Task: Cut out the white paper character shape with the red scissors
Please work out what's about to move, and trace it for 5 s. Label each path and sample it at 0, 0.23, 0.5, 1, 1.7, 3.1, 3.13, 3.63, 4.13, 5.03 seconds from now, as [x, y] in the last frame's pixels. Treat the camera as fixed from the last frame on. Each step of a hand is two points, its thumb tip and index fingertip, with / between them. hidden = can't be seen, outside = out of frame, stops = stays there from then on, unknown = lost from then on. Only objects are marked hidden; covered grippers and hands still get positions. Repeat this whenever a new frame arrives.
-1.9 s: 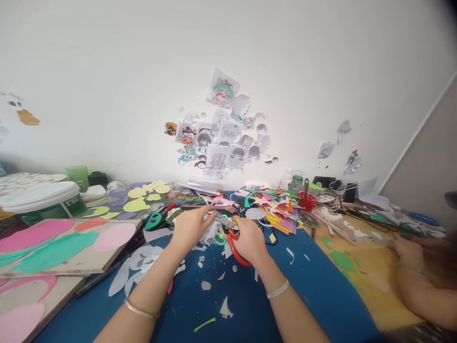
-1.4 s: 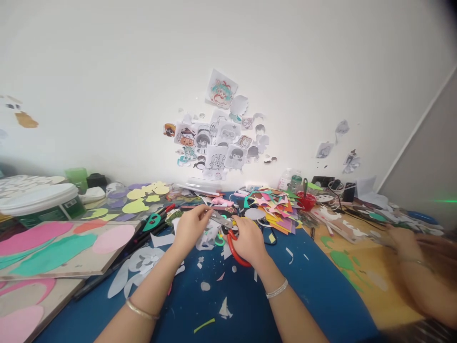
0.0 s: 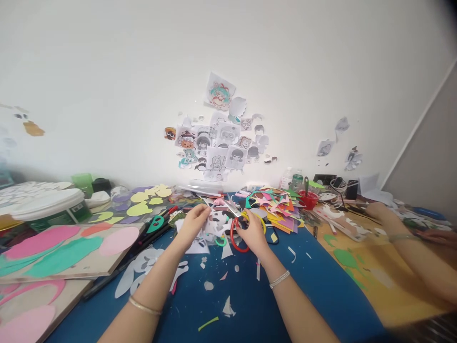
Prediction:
red and yellow scissors: [239, 226] [243, 222] [245, 222] [244, 221] [246, 218] [249, 220] [250, 220] [259, 216] [257, 216] [266, 216]
white paper piece: [216, 225] [221, 234] [226, 255] [226, 255] [230, 253] [221, 213] [221, 214] [231, 219] [237, 223] [220, 216]
left hand: [213, 208]/[211, 216] [221, 217]/[218, 225] [222, 221]/[219, 228] [160, 246]/[150, 242] [231, 277]/[226, 263] [211, 208]/[213, 206] [211, 208]/[214, 207] [217, 211]/[213, 215] [231, 230]/[226, 236] [223, 217]/[219, 220]
right hand: [240, 228]/[243, 209] [241, 222]/[248, 206] [242, 220]/[248, 205] [241, 221]/[248, 205] [244, 218]/[251, 204] [237, 220]/[242, 208] [238, 219]/[243, 207] [249, 210]/[254, 202] [246, 215]/[252, 202] [256, 208]/[264, 199]

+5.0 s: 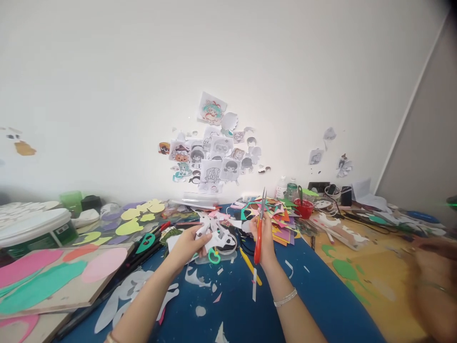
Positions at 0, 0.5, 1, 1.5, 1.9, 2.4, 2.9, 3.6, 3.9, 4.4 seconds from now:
red and yellow scissors: [260, 229] [236, 241] [248, 232] [254, 230] [252, 233] [244, 239] [234, 255] [230, 253] [229, 250] [229, 250]
white paper piece: [213, 232] [210, 230] [224, 233] [234, 229] [232, 235] [223, 234] [198, 216] [206, 223] stops
large white paper offcut with holes: hidden hidden hidden hidden [227, 262] [222, 278] [212, 296] stops
left hand: [215, 233]/[212, 236] [213, 226]/[209, 232] [223, 231]/[221, 243] [220, 232]/[216, 244] [222, 235]/[213, 228] [222, 233]/[219, 245] [198, 219]/[197, 232] [207, 224]/[202, 238] stops
right hand: [249, 221]/[257, 211] [226, 241]/[231, 227] [237, 230]/[244, 220] [244, 226]/[252, 217] [240, 227]/[248, 217] [229, 235]/[237, 221] [220, 261]/[221, 238] [219, 258]/[219, 245] [219, 254]/[216, 243] [218, 256]/[219, 246]

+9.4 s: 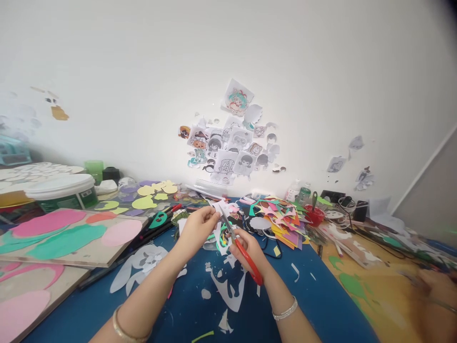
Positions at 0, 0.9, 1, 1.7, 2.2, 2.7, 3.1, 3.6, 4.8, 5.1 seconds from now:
red and yellow scissors: [236, 243] [238, 243] [238, 243] [249, 234] [247, 235] [247, 235] [245, 235] [247, 235] [237, 241] [235, 243]
white paper piece: [219, 208] [219, 208] [219, 208] [242, 198] [239, 199] [239, 199] [237, 199] [240, 199] [225, 204] [219, 209]
left hand: [222, 212]/[214, 225] [222, 214]/[216, 225] [222, 214]/[216, 226] [197, 201]/[193, 207] [209, 207]/[205, 215] [189, 220]/[188, 225] [189, 219]/[190, 224] [191, 229]/[184, 226] [224, 211]/[223, 218] [217, 207]/[217, 215]
right hand: [226, 247]/[226, 239] [230, 242]/[226, 239] [229, 242]/[226, 239] [243, 229]/[238, 228] [241, 230]/[237, 228] [239, 231]/[236, 229] [236, 233]/[235, 229] [239, 231]/[236, 229] [228, 240]/[225, 235] [225, 245]/[223, 240]

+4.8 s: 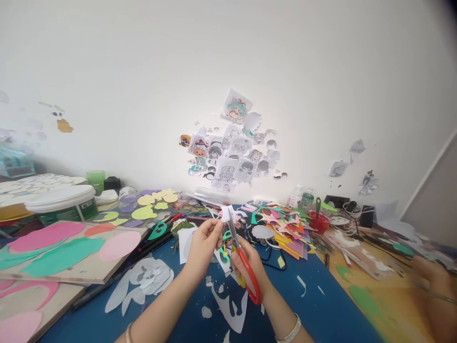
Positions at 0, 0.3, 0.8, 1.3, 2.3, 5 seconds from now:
red and yellow scissors: [239, 252] [237, 254] [234, 257] [234, 256] [235, 258] [230, 263]
white paper piece: [226, 213] [220, 219] [215, 216] [215, 217] [214, 217] [210, 224]
left hand: [225, 221]/[224, 228] [218, 217]/[218, 225] [216, 216]/[214, 226] [215, 217]/[212, 227] [215, 217]/[212, 228] [210, 223]/[216, 224]
right hand: [230, 252]/[226, 246] [227, 257]/[225, 251] [226, 259]/[223, 254] [228, 259]/[224, 255] [229, 260]/[223, 256] [223, 270]/[216, 263]

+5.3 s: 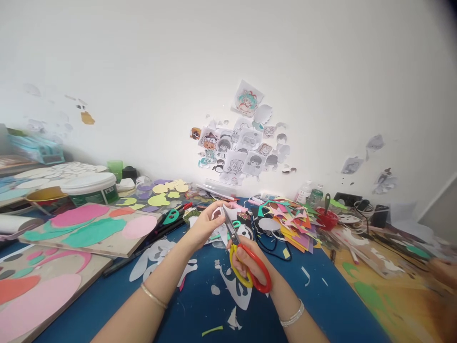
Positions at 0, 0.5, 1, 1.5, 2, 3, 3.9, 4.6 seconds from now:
left hand: [226, 215]/[230, 207] [228, 211]/[228, 218] [224, 205]/[223, 218] [225, 206]/[220, 218] [229, 212]/[226, 210] [227, 209]/[228, 214] [222, 206]/[227, 209] [227, 211]/[225, 220]

